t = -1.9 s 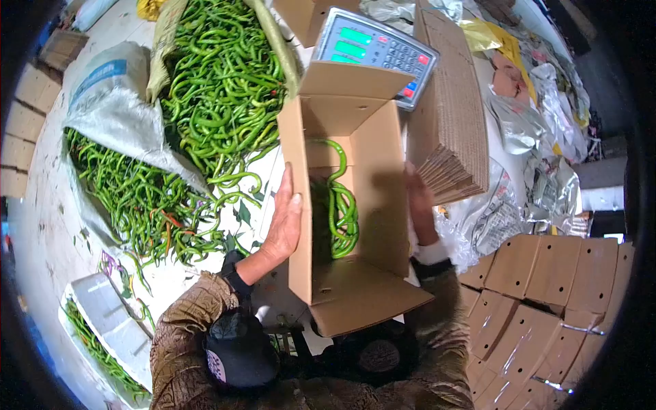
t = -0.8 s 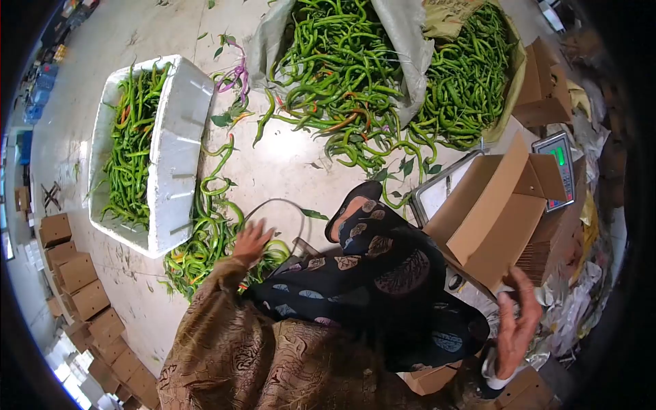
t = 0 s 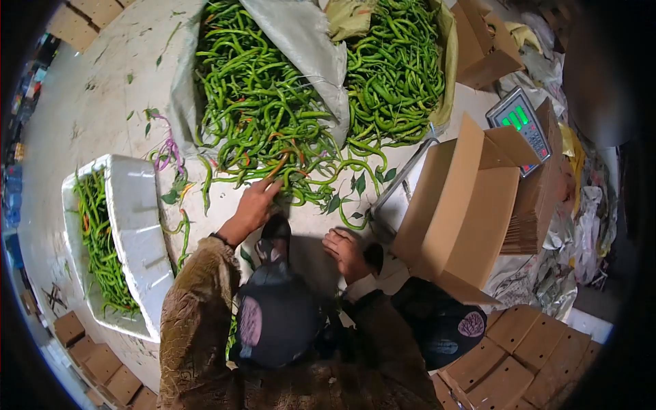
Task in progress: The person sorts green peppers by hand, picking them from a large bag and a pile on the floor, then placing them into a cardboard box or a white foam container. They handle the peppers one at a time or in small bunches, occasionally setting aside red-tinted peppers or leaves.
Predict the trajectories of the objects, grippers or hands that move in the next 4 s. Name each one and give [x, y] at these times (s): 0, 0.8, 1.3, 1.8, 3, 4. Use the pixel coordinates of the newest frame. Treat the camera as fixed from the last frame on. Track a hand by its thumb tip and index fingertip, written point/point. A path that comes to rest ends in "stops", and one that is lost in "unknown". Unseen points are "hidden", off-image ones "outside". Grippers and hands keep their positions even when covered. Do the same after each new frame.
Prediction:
yellow-orange pepper: [277, 169] [289, 188] [293, 192] [321, 218] [336, 214] [382, 137]
curved green pepper with reddish end: hidden hidden hidden [292, 196] [316, 184] [373, 198]
left hand: [272, 204]/[282, 181] [284, 209]/[283, 193] [288, 211]/[293, 206] [282, 203]/[281, 195] [305, 190]/[302, 181] [373, 158]/[374, 140]
right hand: [331, 232]/[328, 229] [298, 181]/[303, 171] [329, 176]/[325, 174] [332, 205]/[329, 200] [348, 202]/[340, 198] [342, 250]/[343, 240]

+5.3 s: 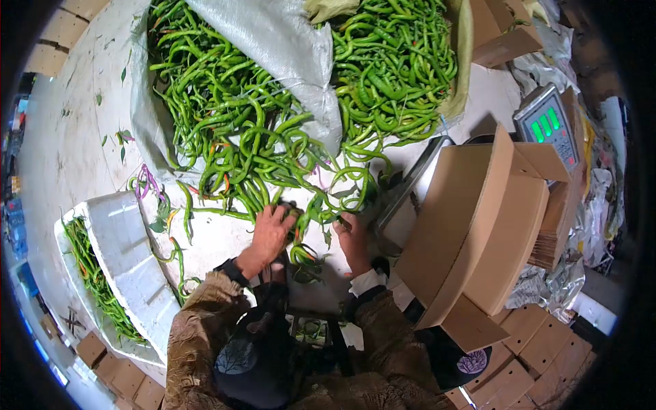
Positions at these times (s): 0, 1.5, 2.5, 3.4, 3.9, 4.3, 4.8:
long thick green pepper: hidden [309, 207] [252, 247] hidden hidden hidden hidden
bunch of orange-tipped green peppers: hidden hidden hidden [280, 233] [291, 237] [287, 225] [397, 215]
left hand: [283, 230]/[295, 215] [270, 227]/[284, 219] [223, 238]/[233, 233] [263, 239]/[262, 232] [287, 241]/[292, 234] [288, 257]/[291, 247] [322, 224]/[334, 213]
right hand: [333, 223]/[341, 213] [314, 215]/[304, 203] [311, 237]/[313, 225] [335, 216]/[335, 212] [306, 255]/[305, 246] [292, 265]/[289, 248] [386, 218]/[388, 214]

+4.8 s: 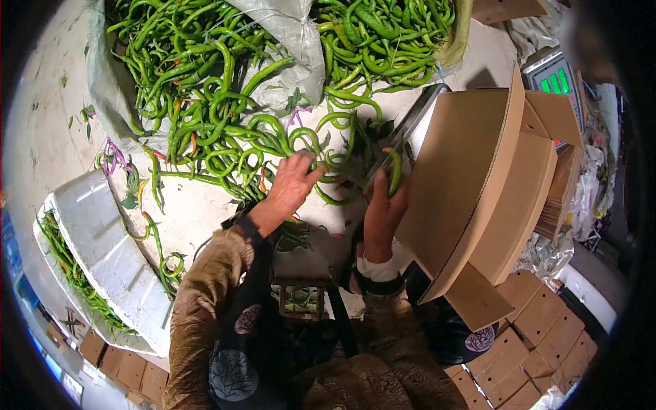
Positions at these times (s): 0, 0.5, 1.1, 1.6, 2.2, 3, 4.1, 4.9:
bunch of orange-tipped green peppers: [395, 167] [387, 172] [352, 184] [358, 180] [395, 164] [307, 182] [311, 194] [300, 193]
long green pepper with red tip: hidden [234, 178] [270, 207] [280, 218] [273, 217] hidden hidden hidden
handful of green peppers: hidden hidden hidden hidden [213, 115] [218, 136] [243, 181] [243, 181]
left hand: [305, 180]/[318, 166] [243, 191]/[242, 175] [274, 215]/[277, 205] [256, 204]/[256, 201] [246, 211]/[242, 215] [263, 183]/[262, 162] [188, 164]/[181, 155] [198, 192]/[197, 175]
right hand: [382, 171]/[384, 167] [379, 178]/[380, 174] [345, 191]/[349, 178] [348, 189]/[347, 175] [387, 176]/[391, 166] [302, 200]/[303, 190] [305, 207]/[307, 197] [296, 206]/[298, 198]

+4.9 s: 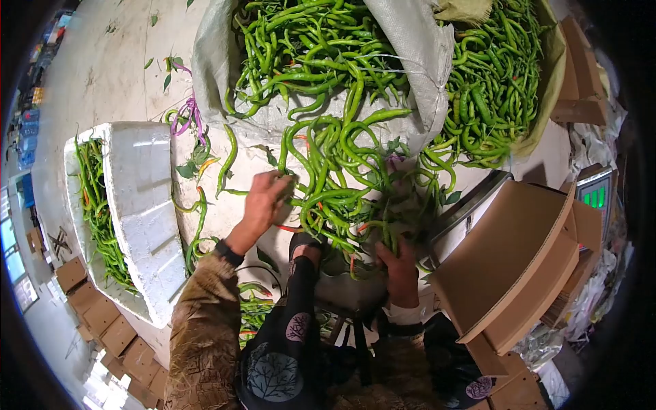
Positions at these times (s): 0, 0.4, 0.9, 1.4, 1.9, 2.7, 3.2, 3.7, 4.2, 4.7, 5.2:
bunch of orange-tipped green peppers: [385, 234] [396, 231] [397, 233] [392, 232] [392, 232] [388, 233] [412, 232] [405, 232] [400, 234] [410, 234] [380, 244]
wavy green pepper: [286, 164] [303, 196] [259, 213] [251, 265] hidden hidden hidden hidden hidden hidden hidden
slender red and green pepper: hidden hidden [294, 200] [294, 200] [295, 198] hidden hidden hidden [304, 162] [336, 222] [358, 264]
long pointed green pepper: hidden hidden hidden hidden hidden [320, 212] [315, 240] hidden hidden hidden hidden
left hand: [281, 195]/[289, 181] [269, 205]/[277, 198] [233, 224]/[233, 230] [235, 260]/[234, 260] [294, 215]/[291, 206] [316, 198]/[315, 193] [304, 211]/[309, 212] [254, 254]/[257, 246] [327, 201]/[331, 194] [331, 197]/[338, 189] [353, 239]/[364, 233]
right hand: [380, 244]/[380, 237] [389, 242]/[389, 233] [392, 240]/[392, 230] [387, 241]/[388, 236] [385, 242]/[387, 232] [382, 241]/[385, 232] [409, 238]/[407, 229] [400, 239]/[399, 232] [392, 241]/[393, 235] [399, 241]/[402, 231] [367, 253]/[371, 240]

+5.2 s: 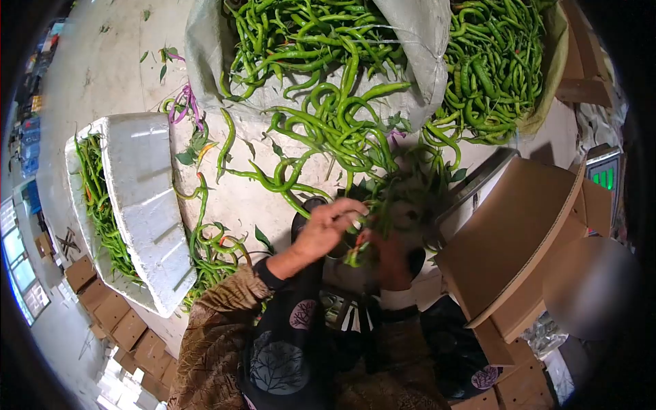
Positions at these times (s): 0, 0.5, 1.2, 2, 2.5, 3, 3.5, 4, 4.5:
bunch of orange-tipped green peppers: [382, 222] [407, 218] [408, 217] [411, 217] [411, 216] [408, 212] [408, 212] [409, 210] [413, 211]
slender red and green pepper: [359, 244] [373, 251] [381, 250] stops
thin curved green pepper: hidden hidden [301, 136] [300, 134] [268, 254] hidden hidden hidden hidden
curled green pepper: hidden hidden hidden hidden hidden [322, 98] [327, 97] [310, 197] hidden
left hand: [354, 217]/[364, 211] [298, 204]/[297, 184] [304, 194]/[309, 176] [301, 159]/[305, 148] [262, 255]/[269, 249] [311, 144]/[318, 124] [329, 126]/[326, 99] [294, 192]/[294, 176] [321, 146]/[326, 128]
right hand: [369, 232]/[373, 218] [392, 230]/[394, 217] [395, 225]/[395, 220] [400, 220]/[396, 217] [398, 220]/[396, 217] [395, 219]/[395, 213] [393, 219]/[392, 216] [394, 223]/[397, 218] [397, 229]/[397, 213]

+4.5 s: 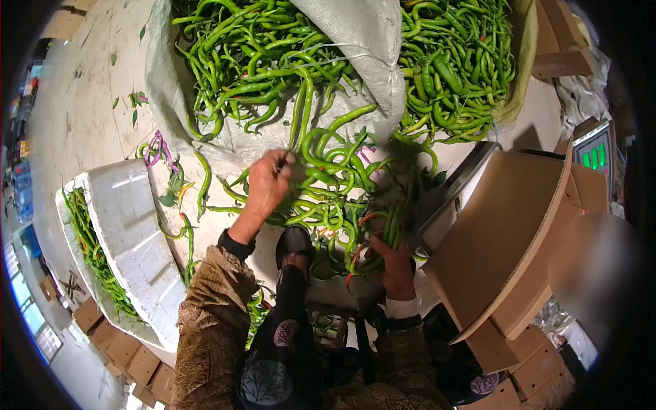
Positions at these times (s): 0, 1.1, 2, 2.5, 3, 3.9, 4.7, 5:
bunch of orange-tipped green peppers: [391, 228] [376, 246] [376, 262] [399, 276] [426, 329] [484, 380] hidden hidden
slender red and green pepper: [362, 268] [351, 289] [347, 302] [364, 307] [379, 352] hidden hidden hidden
hooked green pepper with red tip: hidden [289, 236] [290, 267] [238, 286] [249, 370] [471, 390] hidden hidden
left hand: [286, 177]/[289, 159] [277, 255]/[283, 236] [274, 282]/[276, 272] [229, 305]/[232, 289] [227, 384]/[230, 362] [498, 375]/[504, 352] unknown
right hand: [375, 249]/[375, 231] [362, 260]/[360, 257] [357, 277]/[355, 256] [383, 286]/[386, 251] [400, 337]/[405, 311] [456, 401]/[525, 354] [503, 384]/[505, 372] [452, 396]/[453, 382]

